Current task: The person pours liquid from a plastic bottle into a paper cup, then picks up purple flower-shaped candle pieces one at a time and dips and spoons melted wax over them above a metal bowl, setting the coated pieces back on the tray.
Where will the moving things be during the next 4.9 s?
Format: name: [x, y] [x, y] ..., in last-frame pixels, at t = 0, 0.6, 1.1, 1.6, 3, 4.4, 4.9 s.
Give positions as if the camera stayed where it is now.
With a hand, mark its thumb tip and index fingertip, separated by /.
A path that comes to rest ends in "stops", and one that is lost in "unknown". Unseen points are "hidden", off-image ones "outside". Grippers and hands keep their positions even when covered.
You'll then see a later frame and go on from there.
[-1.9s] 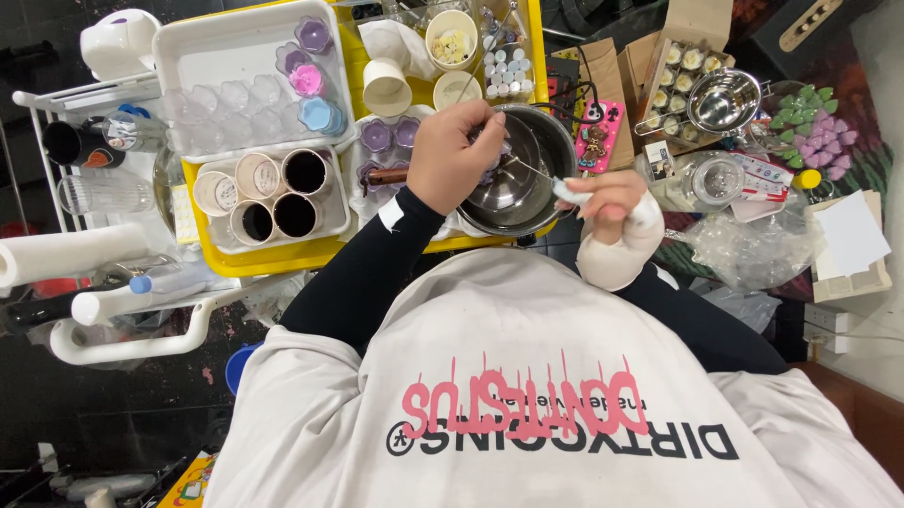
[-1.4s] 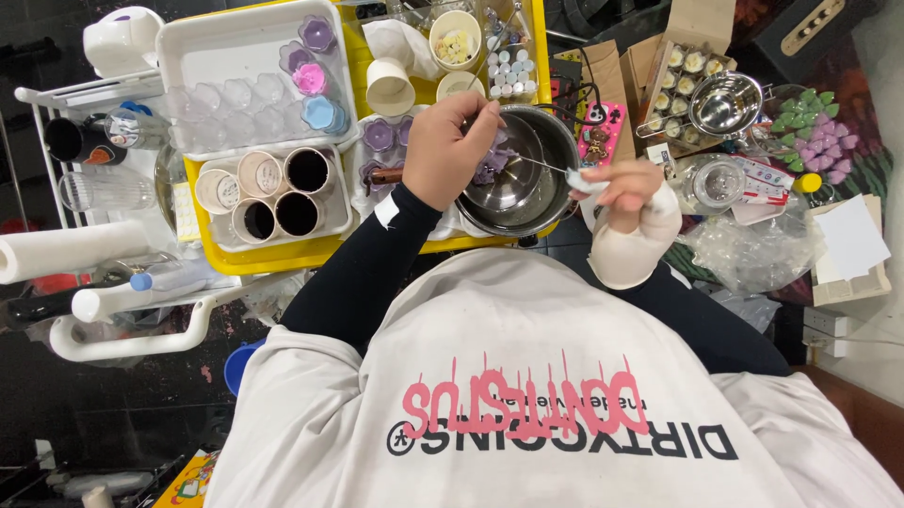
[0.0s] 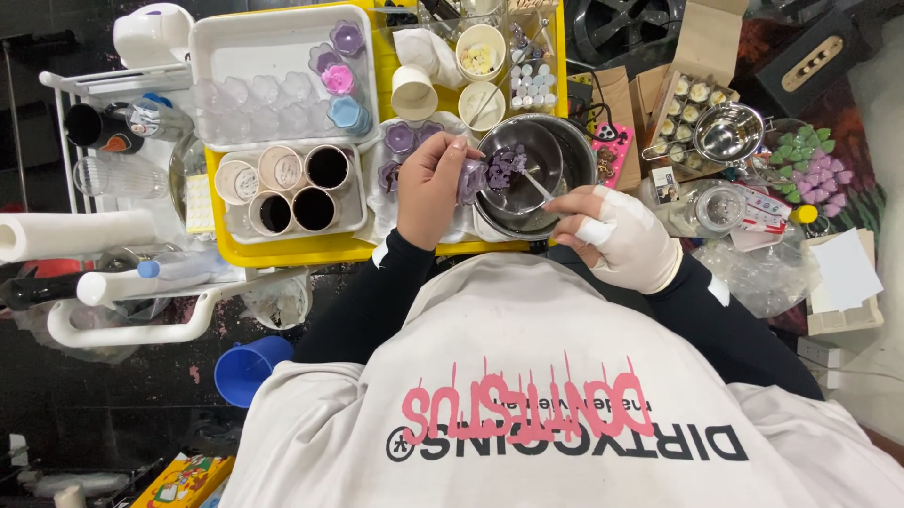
purple flower-shaped candle cup: [470, 179] [483, 161] [506, 157] [501, 171] [503, 171] [493, 167] [489, 175]
metal spatula with white handle: [551, 198] [624, 159] [584, 211] [562, 222] [554, 188] [586, 165] [577, 171]
left hand: [459, 142]/[475, 158] [467, 138]/[481, 137] [479, 129]/[513, 131] [481, 136]/[510, 152] [493, 127]/[510, 153] [481, 131]/[492, 150] [476, 140]/[490, 158]
right hand: [558, 240]/[563, 235] [714, 154]/[674, 163] [633, 276]/[617, 248] [573, 308]/[580, 268] [565, 240]/[579, 220] [638, 148]/[625, 125] [608, 185]/[601, 186]

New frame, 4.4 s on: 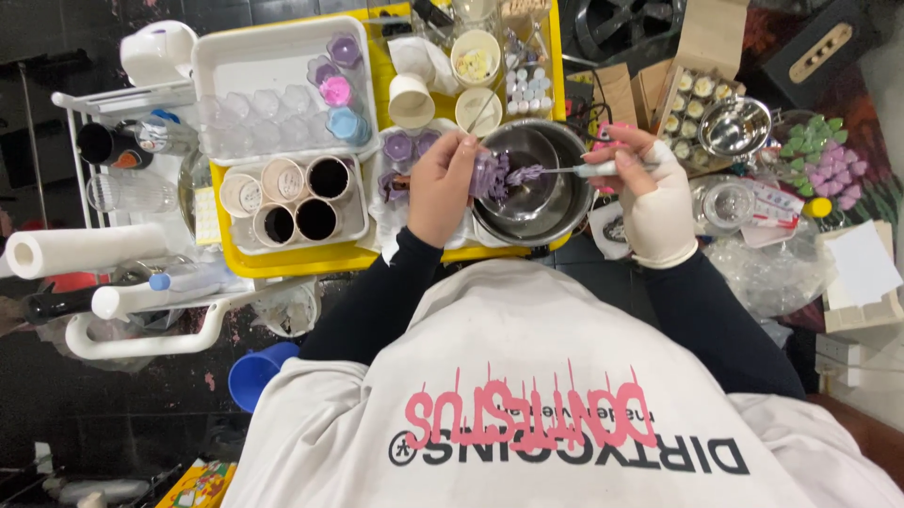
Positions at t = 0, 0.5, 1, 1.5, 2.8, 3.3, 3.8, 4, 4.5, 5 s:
purple flower-shaped candle cup: [483, 174] [480, 182] [471, 184] [459, 187] [463, 195] [460, 186] [486, 181] [495, 174] [500, 175] [498, 183]
metal spatula with white handle: [576, 169] [565, 176] [573, 158] [555, 143] [543, 195] [577, 166] [569, 212] [558, 217] [554, 222] [548, 204]
left hand: [470, 139]/[482, 157] [465, 148]/[481, 166] [457, 151]/[473, 167] [444, 154]/[460, 169] [449, 165]/[465, 180] [442, 167]/[462, 167] [461, 144]/[497, 159] [468, 143]/[497, 155] [468, 136]/[509, 158] [472, 141]/[506, 165]
right hand: [626, 152]/[613, 129] [597, 189]/[590, 190] [596, 143]/[591, 137] [570, 142]/[569, 130] [582, 220]/[555, 220] [614, 168]/[608, 160] [626, 265]/[612, 237] [584, 281]/[589, 256] [558, 281]/[572, 263] [559, 258]/[570, 240]

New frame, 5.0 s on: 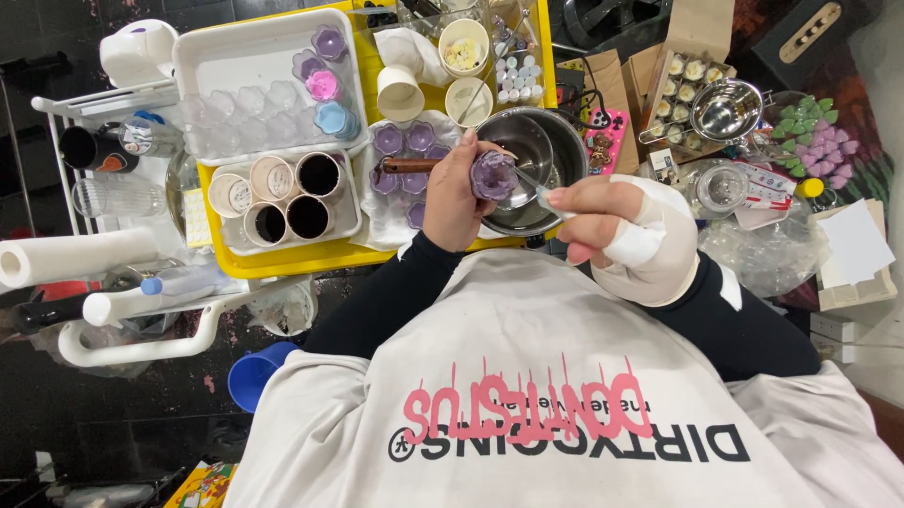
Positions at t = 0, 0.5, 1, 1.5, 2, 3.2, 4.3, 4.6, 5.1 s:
purple flower-shaped candle cup: [493, 176] [502, 182] [491, 171] [480, 167] [452, 173] [457, 178] [487, 162] [486, 168] [487, 173]
metal spatula with white handle: [545, 196] [540, 177] [554, 167] [593, 162] [562, 182] [588, 155] [554, 202] [548, 200] [543, 179]
left hand: [465, 134]/[500, 157] [476, 135]/[513, 165] [460, 128]/[503, 152] [443, 133]/[487, 145] [413, 144]/[457, 152] [420, 150]/[464, 157] [452, 129]/[483, 139] [448, 128]/[489, 147] [465, 123]/[497, 151]
right hand: [557, 251]/[568, 232] [567, 201]/[561, 200] [592, 169]/[588, 180] [673, 170]/[639, 181] [598, 188]/[589, 188] [635, 144]/[618, 151] [576, 257]/[581, 239] [566, 252]/[572, 237] [569, 204]/[573, 202]

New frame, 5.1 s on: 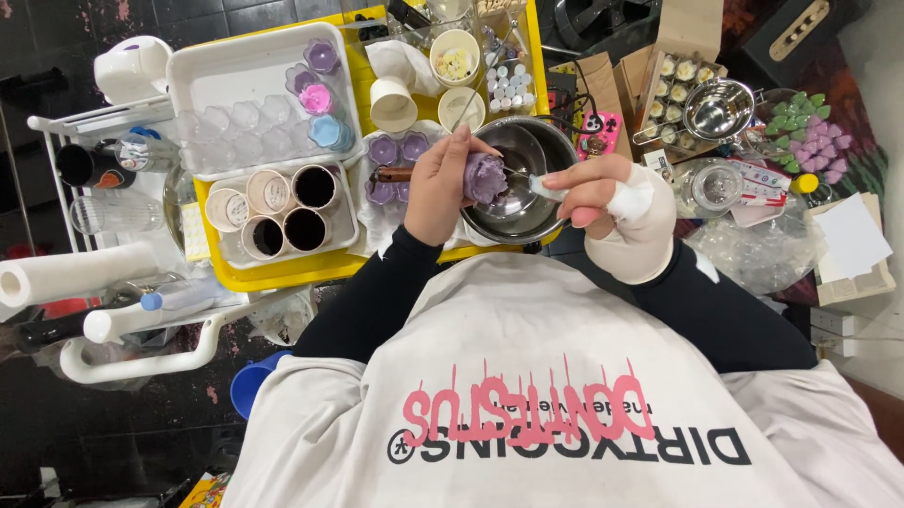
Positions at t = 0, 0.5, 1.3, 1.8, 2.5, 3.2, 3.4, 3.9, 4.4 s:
purple flower-shaped candle cup: [483, 178] [481, 158] [471, 165] [464, 177] [460, 183] [448, 190] [452, 185] stops
metal spatula with white handle: [538, 183] [540, 181] [568, 182] [572, 171] [554, 188] [551, 174] [564, 166] [550, 170] [582, 173]
left hand: [460, 129]/[493, 156] [471, 111]/[492, 141] [440, 124]/[476, 149] [434, 139]/[469, 159] [431, 143]/[467, 162] [420, 154]/[457, 172] [424, 150]/[461, 166] stops
right hand: [565, 207]/[569, 205] [563, 222]/[567, 210] [617, 164]/[599, 196] [624, 148]/[607, 181] [584, 202]/[569, 198] [574, 163]/[566, 167] [604, 145]/[585, 161] [565, 189]/[560, 184] [650, 153]/[629, 187]

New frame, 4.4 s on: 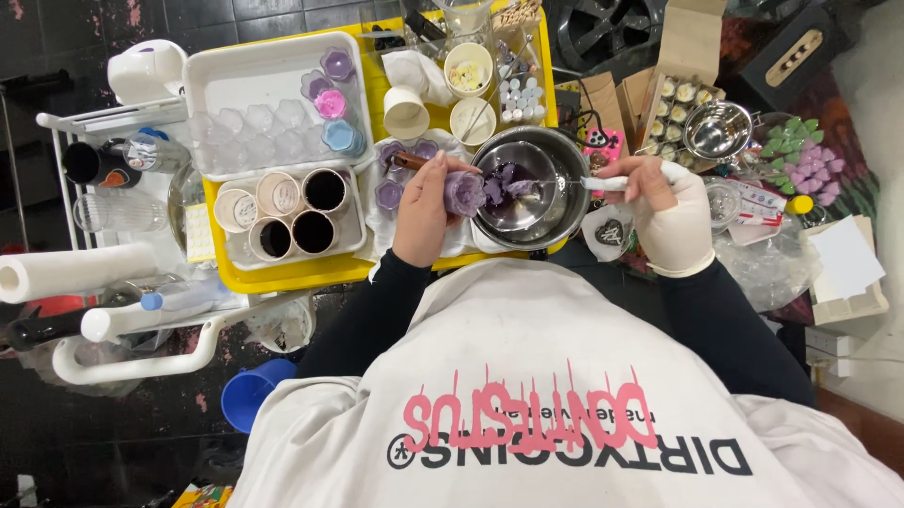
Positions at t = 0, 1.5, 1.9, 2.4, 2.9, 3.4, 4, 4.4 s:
purple flower-shaped candle cup: [465, 193] [464, 197] [473, 184] [485, 186] [496, 193] [497, 200] [497, 203] [497, 194]
metal spatula with white handle: [586, 183] [624, 175] [614, 148] [581, 209] [558, 226] [547, 217] [546, 202] [553, 195]
left hand: [437, 157]/[471, 174] [437, 162]/[470, 178] [448, 169]/[473, 164] [457, 159]/[487, 168] [465, 163]/[500, 172] [470, 165]/[505, 178] [477, 164]/[507, 183] [479, 154]/[508, 178]
right hand: [653, 165]/[632, 198] [709, 155]/[674, 185] [702, 144]/[661, 158] [661, 247]/[632, 226] [581, 290]/[584, 268] [557, 270]/[566, 254] [563, 222]/[572, 221] [581, 222]/[583, 218]

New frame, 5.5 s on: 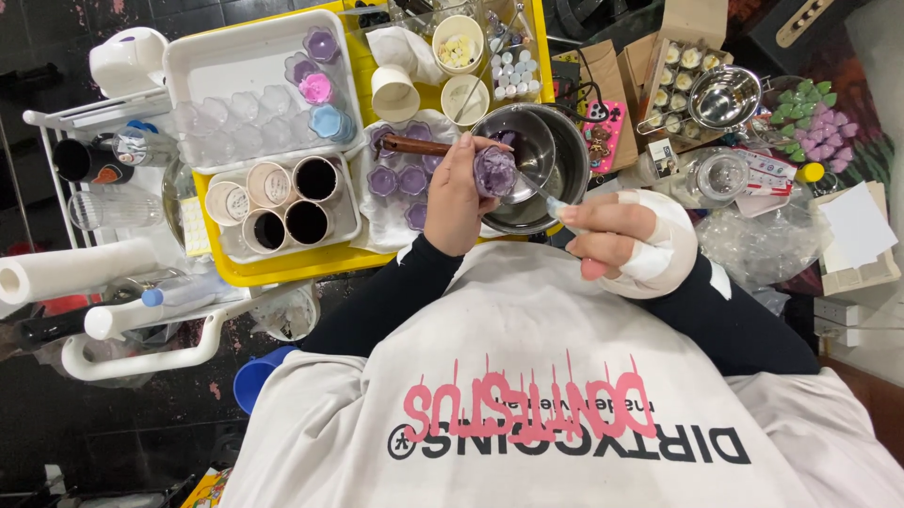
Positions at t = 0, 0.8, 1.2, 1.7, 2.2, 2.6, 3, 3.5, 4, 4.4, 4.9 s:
purple flower-shaped candle cup: [494, 171] [494, 174] [487, 178] [487, 184] [481, 190] [488, 195] [495, 179] [508, 173] [510, 155] [488, 142] [476, 152]
metal spatula with white handle: [551, 203] [559, 204] [556, 224] [559, 229] [538, 233] [530, 216] [528, 209] [563, 196] [572, 190] [564, 179] [544, 146]
left hand: [464, 138]/[499, 153] [463, 139]/[500, 153] [474, 140]/[503, 165] [477, 144]/[504, 170] [477, 148]/[496, 176] [483, 152]/[504, 178] [495, 138]/[507, 165] [516, 130]/[501, 146] [519, 132]/[510, 127] [476, 114]/[482, 110] [457, 127]/[468, 122]
right hand: [566, 267]/[576, 245] [594, 245]/[593, 229] [576, 300]/[584, 265] [584, 308]/[588, 269] [552, 304]/[566, 276] [550, 276]/[561, 254] [559, 268]/[567, 252] [581, 247]/[584, 228] [599, 216]/[593, 214] [576, 200]/[577, 200] [556, 152]/[556, 148]

